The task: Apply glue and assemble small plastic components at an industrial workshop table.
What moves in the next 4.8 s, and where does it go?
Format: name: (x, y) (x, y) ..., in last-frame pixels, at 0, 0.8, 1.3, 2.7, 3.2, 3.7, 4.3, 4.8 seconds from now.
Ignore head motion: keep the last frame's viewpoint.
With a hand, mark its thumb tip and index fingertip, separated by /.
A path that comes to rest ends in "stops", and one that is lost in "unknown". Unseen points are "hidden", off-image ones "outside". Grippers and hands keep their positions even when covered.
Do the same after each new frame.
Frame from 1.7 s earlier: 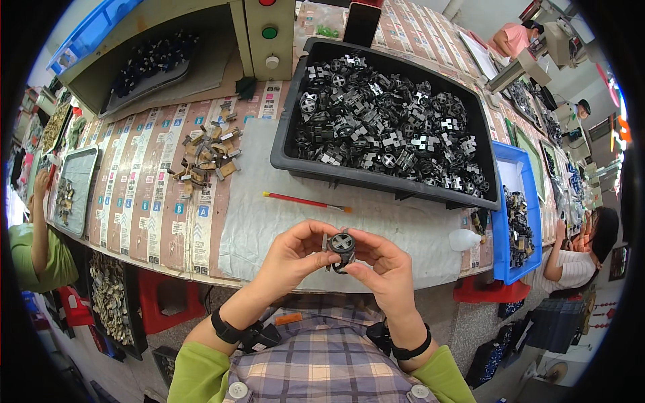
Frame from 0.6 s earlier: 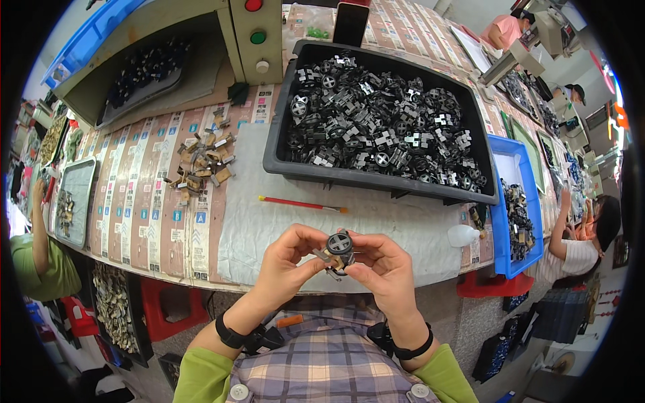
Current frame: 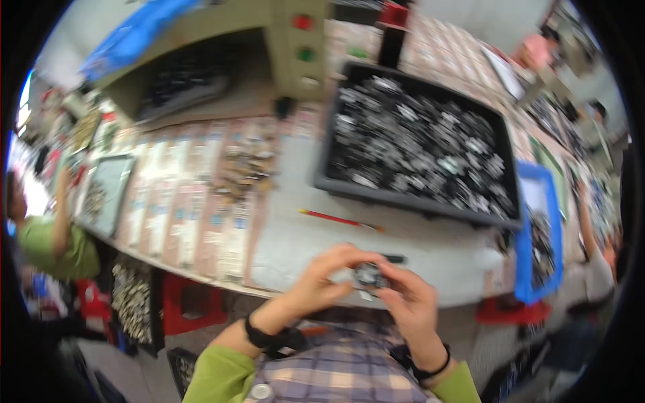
black wheeled assembly with tan insert: (368, 277) (391, 274) (387, 279) (348, 287) (360, 278) (391, 272) (388, 267) (465, 246)
left hand: (351, 282)/(377, 258) (374, 283)/(377, 262) (377, 289)/(386, 263) (337, 282)/(354, 267) (359, 282)/(369, 260) (379, 288)/(400, 256) (388, 289)/(404, 247) (340, 275)/(348, 232)
right hand: (379, 294)/(383, 267) (397, 282)/(396, 265) (389, 282)/(391, 263) (362, 296)/(365, 272) (365, 280)/(353, 270) (389, 279)/(384, 263) (386, 274)/(382, 256) (467, 257)/(472, 236)

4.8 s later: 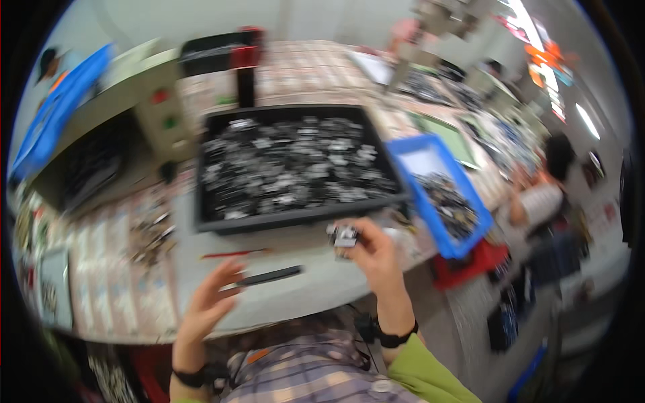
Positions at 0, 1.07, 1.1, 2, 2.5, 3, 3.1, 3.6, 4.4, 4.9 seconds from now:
white plastic glue bottle: (394, 240) (394, 240) (394, 240) (327, 264) (273, 302) (304, 274) (310, 275) (302, 303) (298, 303) (295, 300)
tan and silver component: hidden hidden hidden (213, 279) (258, 306) (241, 298) stops
left hand: (239, 301)/(234, 262) (140, 248)/(139, 242) (144, 244)/(143, 238) (202, 284)/(213, 278) (245, 307)/(255, 297) (245, 312)/(242, 278) (246, 312)/(240, 275) (251, 311)/(242, 274) stops
right hand: (350, 246)/(348, 226) (430, 234)/(435, 224) (423, 234)/(428, 224) (319, 277)/(319, 255) (263, 318)/(257, 297) (299, 287)/(302, 264) (307, 287)/(316, 264) (289, 318)/(307, 290) (285, 317)/(301, 290) (283, 314)/(303, 289)

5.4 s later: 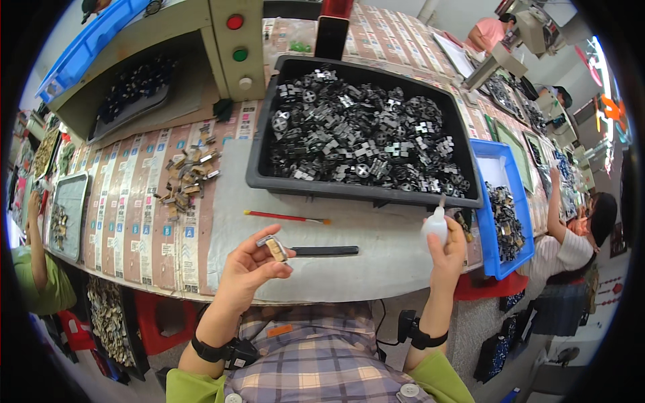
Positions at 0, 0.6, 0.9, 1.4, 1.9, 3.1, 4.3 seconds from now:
tan and silver component: (275, 248) (277, 240) (264, 241) (276, 235) (295, 247) (306, 254) (312, 269)
black wheeled frame: hidden hidden (392, 160) (317, 234) (314, 255) (318, 250) (316, 261)
left hand: (282, 264)/(277, 228) (281, 255)/(278, 219) (267, 255)/(265, 219) (285, 249)/(277, 211) (303, 264)/(294, 221) (314, 270)/(302, 222) (304, 268)/(312, 241)
right hand: (430, 234)/(440, 223) (394, 168)/(400, 156) (389, 169)/(396, 158) (318, 245)/(330, 237) (323, 260)/(327, 251) (317, 275)/(334, 250) (322, 280)/(325, 253)

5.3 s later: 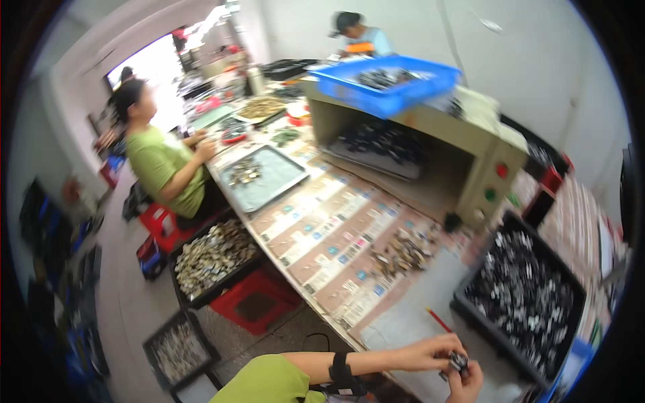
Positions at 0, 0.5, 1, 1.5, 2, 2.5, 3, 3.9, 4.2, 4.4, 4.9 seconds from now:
tan and silver component: hidden hidden (443, 369) (447, 372) (441, 367) (427, 356) (427, 355) hidden hidden hidden hidden
black wheeled frame: (458, 364) (457, 357) (452, 368) (455, 367) (448, 361) (430, 351) (432, 349) hidden hidden hidden hidden
tan and silver component: hidden hidden hidden hidden hidden hidden hidden hidden hidden (382, 263) (394, 292)
left hand: (448, 368)/(461, 358) (447, 363)/(459, 352) (440, 372)/(450, 363) (440, 373)/(454, 358) (434, 367)/(448, 354) (422, 364)/(443, 347) (424, 364)/(443, 342) (374, 267)/(375, 259) (384, 267)/(383, 254) (382, 273)/(383, 258) (392, 287)/(399, 281)
right hand: (451, 371)/(456, 364) (451, 367)/(456, 350) (443, 375)/(449, 360) (451, 371)/(454, 361) (446, 366)/(445, 355) (430, 362)/(436, 347) (435, 363)/(442, 347) unknown

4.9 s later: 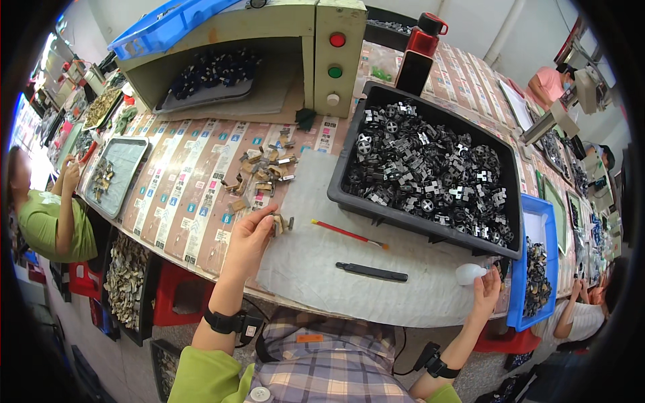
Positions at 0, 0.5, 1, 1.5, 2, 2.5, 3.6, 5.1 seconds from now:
white plastic glue bottle: (470, 274) (471, 273) (460, 278) (398, 284) (438, 289) (427, 306) (424, 305) hidden
tan and silver component: (276, 222) (268, 210) (315, 255) (363, 285) (350, 274) (355, 278) (355, 279) (327, 259)
tan and silver component: (286, 225) (262, 223) stops
left hand: (270, 217)/(277, 207) (264, 206)/(271, 203) (311, 236)/(326, 238) (358, 293)/(372, 262) (345, 299)/(354, 256) (352, 301)/(362, 260) (351, 301)/(362, 257) (323, 278)/(327, 237)
right hand: (474, 280)/(493, 267) (466, 274)/(475, 269) (448, 285)/(451, 272) (389, 294)/(387, 273) (437, 303)/(440, 278) (415, 319)/(435, 297) (409, 314)/(429, 298) (414, 198)/(418, 194)

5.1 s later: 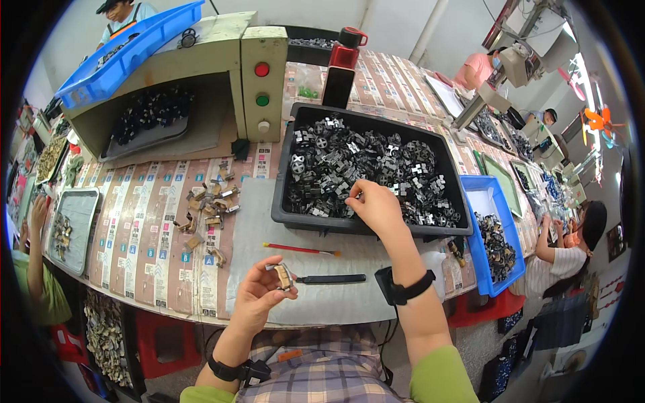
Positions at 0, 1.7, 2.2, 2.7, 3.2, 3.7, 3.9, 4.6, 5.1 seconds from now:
tan and silver component: (283, 276) (327, 274) (311, 266) (314, 268) (325, 278) (330, 283) (334, 282) (329, 291) (327, 295)
black wheeled frame: (358, 196) (349, 281) (339, 282) (343, 278) (351, 275) (334, 274) (337, 273) (333, 283) (329, 288)
left hand: (284, 294)/(279, 257) (327, 293)/(320, 253) (308, 283)/(307, 247) (308, 282)/(308, 246) (331, 300)/(322, 260) (337, 301)/(323, 254) (341, 301)/(326, 251) (328, 293)/(327, 263) (327, 296)/(330, 269)
right hand: (352, 203)/(356, 199) (359, 275)/(340, 260) (337, 296)/(342, 260) (335, 295)/(353, 256) (352, 292)/(355, 256) (340, 292)/(345, 259) (345, 289)/(345, 258) (342, 299)/(341, 267) (338, 302)/(336, 274)

